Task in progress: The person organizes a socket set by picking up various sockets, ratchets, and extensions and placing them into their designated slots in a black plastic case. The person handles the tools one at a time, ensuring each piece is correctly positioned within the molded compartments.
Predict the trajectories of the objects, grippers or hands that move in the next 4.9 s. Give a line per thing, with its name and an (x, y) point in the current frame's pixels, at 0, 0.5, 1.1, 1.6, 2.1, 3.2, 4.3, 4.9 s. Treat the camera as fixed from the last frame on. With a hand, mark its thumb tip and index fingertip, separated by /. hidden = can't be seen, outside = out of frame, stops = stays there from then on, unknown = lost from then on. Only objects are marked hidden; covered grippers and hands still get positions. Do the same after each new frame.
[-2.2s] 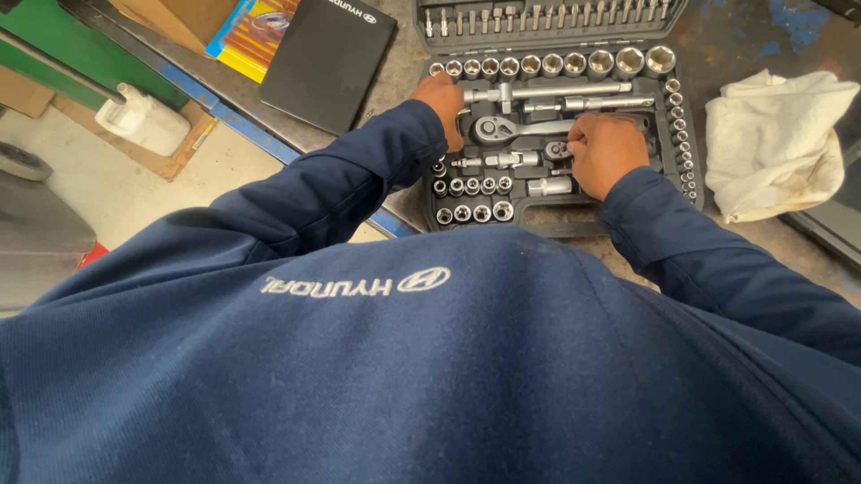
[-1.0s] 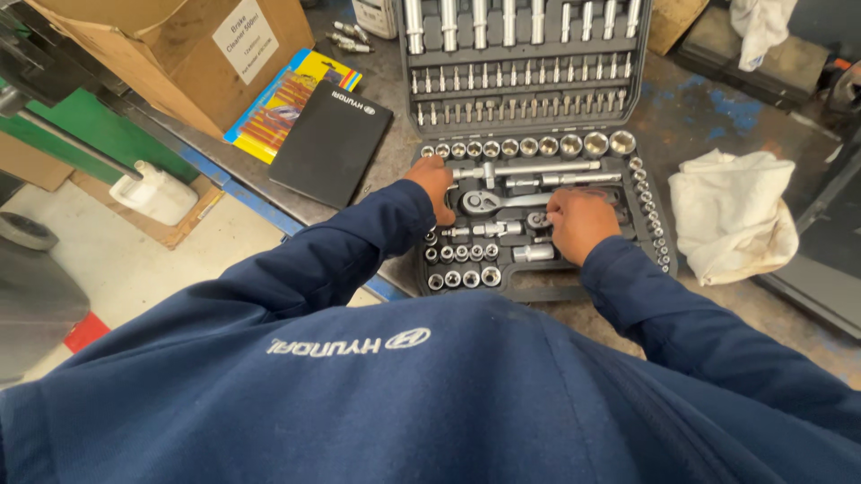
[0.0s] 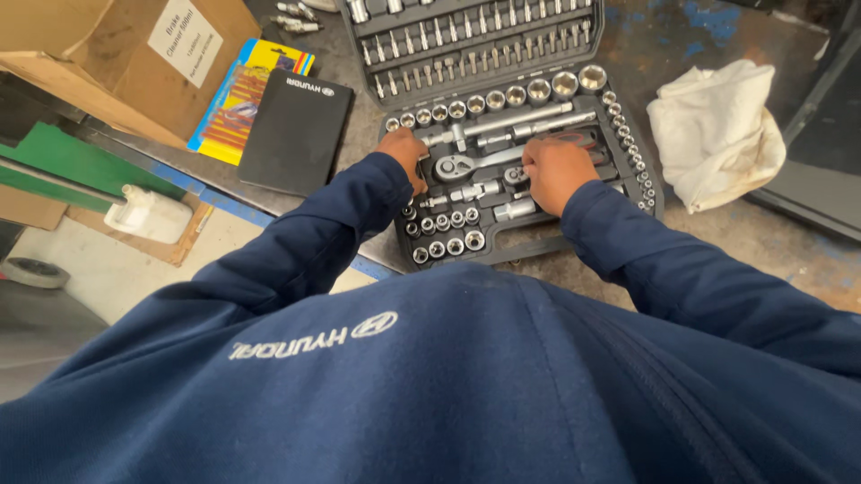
left hand: (422, 188)/(424, 157) (421, 184)/(420, 152) (419, 187)/(415, 154) (419, 179)/(419, 148) (422, 179)/(422, 149) (425, 174)/(435, 147) (454, 178)/(468, 165) (458, 179)/(470, 157)

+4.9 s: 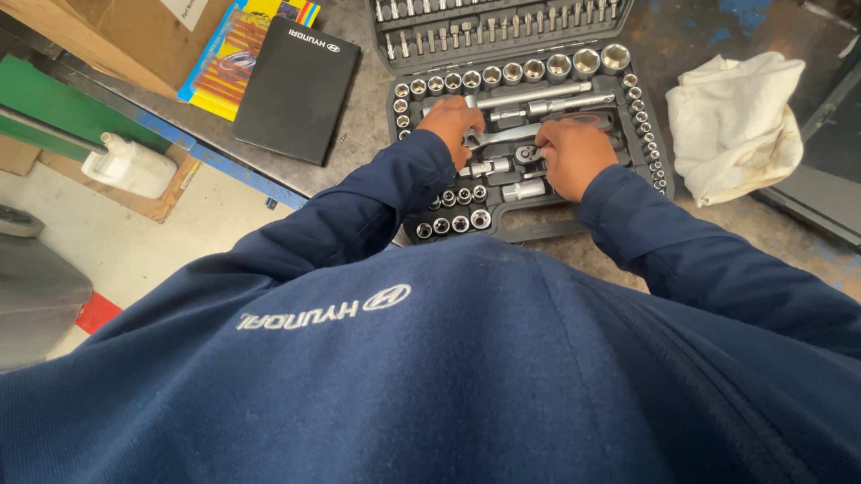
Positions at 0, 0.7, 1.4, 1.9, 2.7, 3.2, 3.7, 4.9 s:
left hand: (466, 156)/(480, 133) (465, 153)/(477, 134) (462, 153)/(476, 137) (466, 154)/(476, 139) (463, 153)/(477, 140) (469, 153)/(480, 137) (487, 125)/(486, 109) (487, 130)/(482, 114)
right hand: (543, 153)/(540, 145) (539, 161)/(538, 146) (535, 159)/(539, 145) (532, 160)/(540, 150) (534, 159)/(539, 147) (534, 160)/(538, 148) (531, 161)/(536, 153) (529, 166)/(534, 157)

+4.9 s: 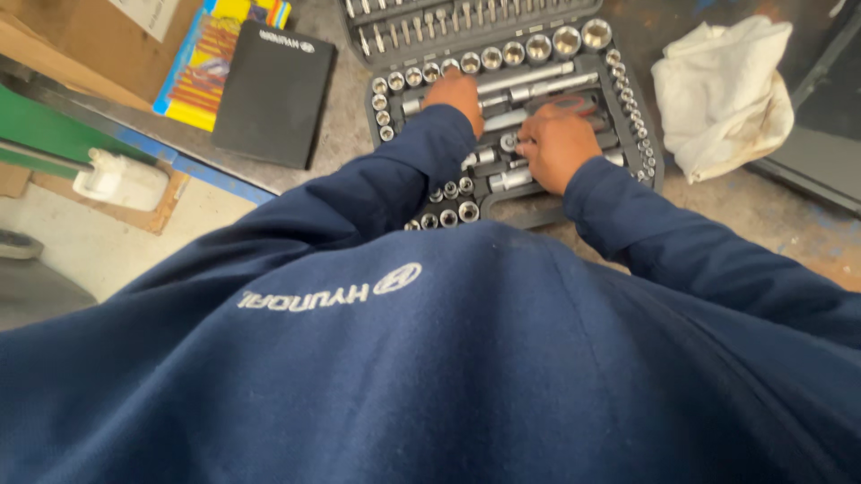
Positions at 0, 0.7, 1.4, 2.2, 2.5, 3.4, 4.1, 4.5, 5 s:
left hand: (474, 115)/(469, 98) (476, 108)/(466, 106) (469, 106)/(465, 105) (472, 106)/(466, 107) (471, 104)/(464, 101) (440, 105)/(443, 102) (364, 126)/(366, 124) (363, 122)/(367, 119) (367, 117)/(371, 113)
right hand: (518, 149)/(522, 140) (505, 117)/(505, 106) (500, 114)/(493, 106) (502, 117)/(490, 105) (501, 117)/(488, 107) (511, 94)/(496, 71) (488, 106)/(478, 97) (491, 111)/(480, 100) (485, 106)/(475, 98)

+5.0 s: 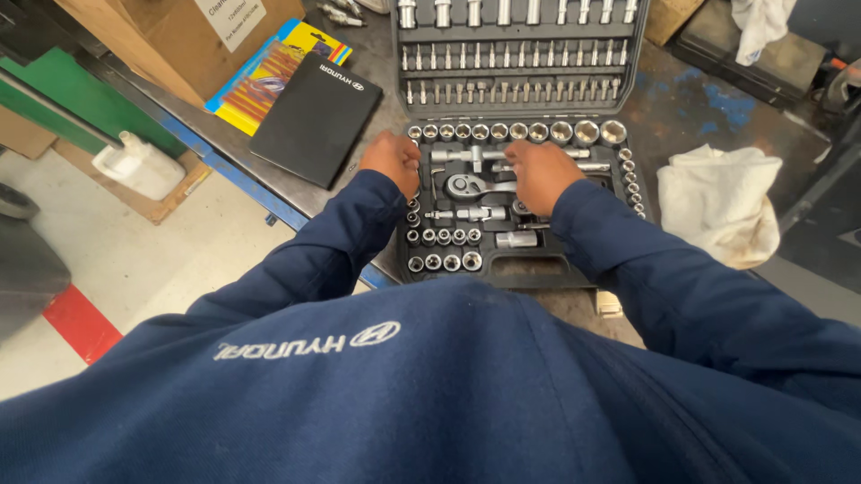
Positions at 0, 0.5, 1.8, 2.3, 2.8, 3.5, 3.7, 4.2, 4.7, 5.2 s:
left hand: (410, 166)/(415, 163) (447, 157)/(454, 153) (497, 176)/(490, 162) (499, 177)/(497, 170) (498, 175)/(499, 167) (498, 182)/(498, 170) (496, 182)/(499, 168) (491, 188)/(494, 177) (496, 195)/(497, 182) (498, 181)/(506, 158)
right hand: (519, 174)/(511, 166) (511, 148)/(508, 137) (531, 180)/(519, 171) (542, 170)/(534, 158) (529, 177)/(516, 170) (526, 180)/(517, 172) (526, 178)/(516, 169) (527, 185)/(519, 172) (525, 185)/(517, 173) (532, 188)/(519, 167)

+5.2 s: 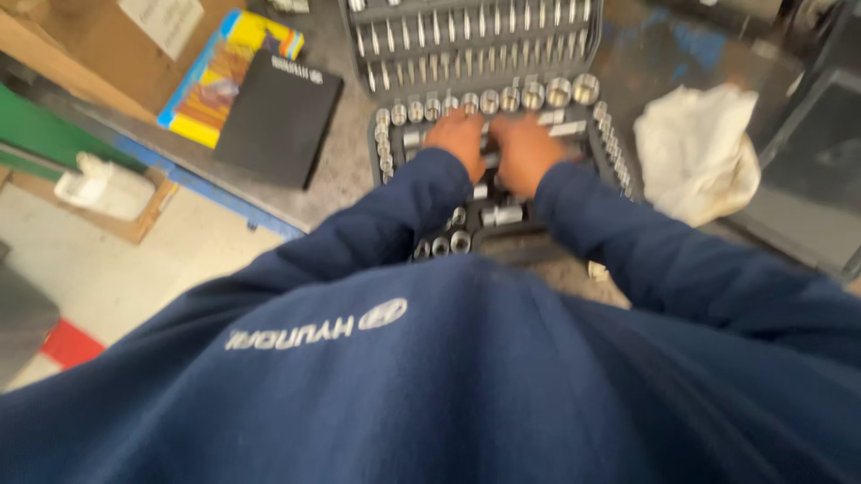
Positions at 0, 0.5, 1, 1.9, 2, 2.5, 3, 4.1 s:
right hand: (507, 158)/(491, 137) (508, 171)/(498, 155) (505, 164)/(492, 149) (526, 142)/(521, 130) (525, 143)/(520, 133) (520, 138)/(516, 131) (518, 140)/(514, 132) (515, 144)/(507, 132)

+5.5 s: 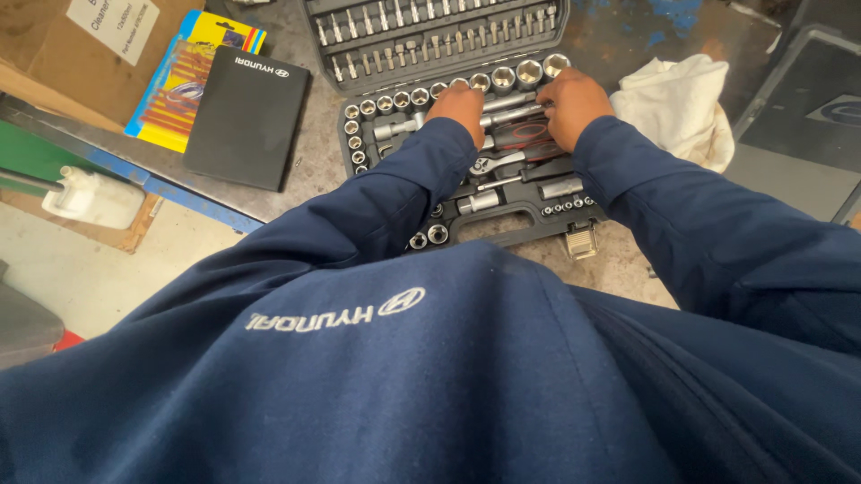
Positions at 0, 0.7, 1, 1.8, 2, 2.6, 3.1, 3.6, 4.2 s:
chrome socket extension bar: (522, 110) (518, 110) (516, 115) (509, 125) (513, 122) (524, 116) (523, 110) (522, 97) (519, 98)
left hand: (477, 128)/(475, 110) (479, 125)/(471, 115) (470, 124)/(475, 110) (469, 126)/(473, 119) (480, 134)/(483, 117) (475, 134)/(479, 114) (475, 127)/(483, 116) (459, 118)/(469, 107) (451, 117)/(460, 104)
right hand: (548, 112)/(542, 101) (538, 112)/(532, 100) (531, 111)/(528, 103) (520, 129)/(512, 116) (522, 125)/(516, 116) (544, 118)/(532, 104) (546, 111)/(532, 100) (550, 61)/(551, 66) (554, 68)/(557, 74)

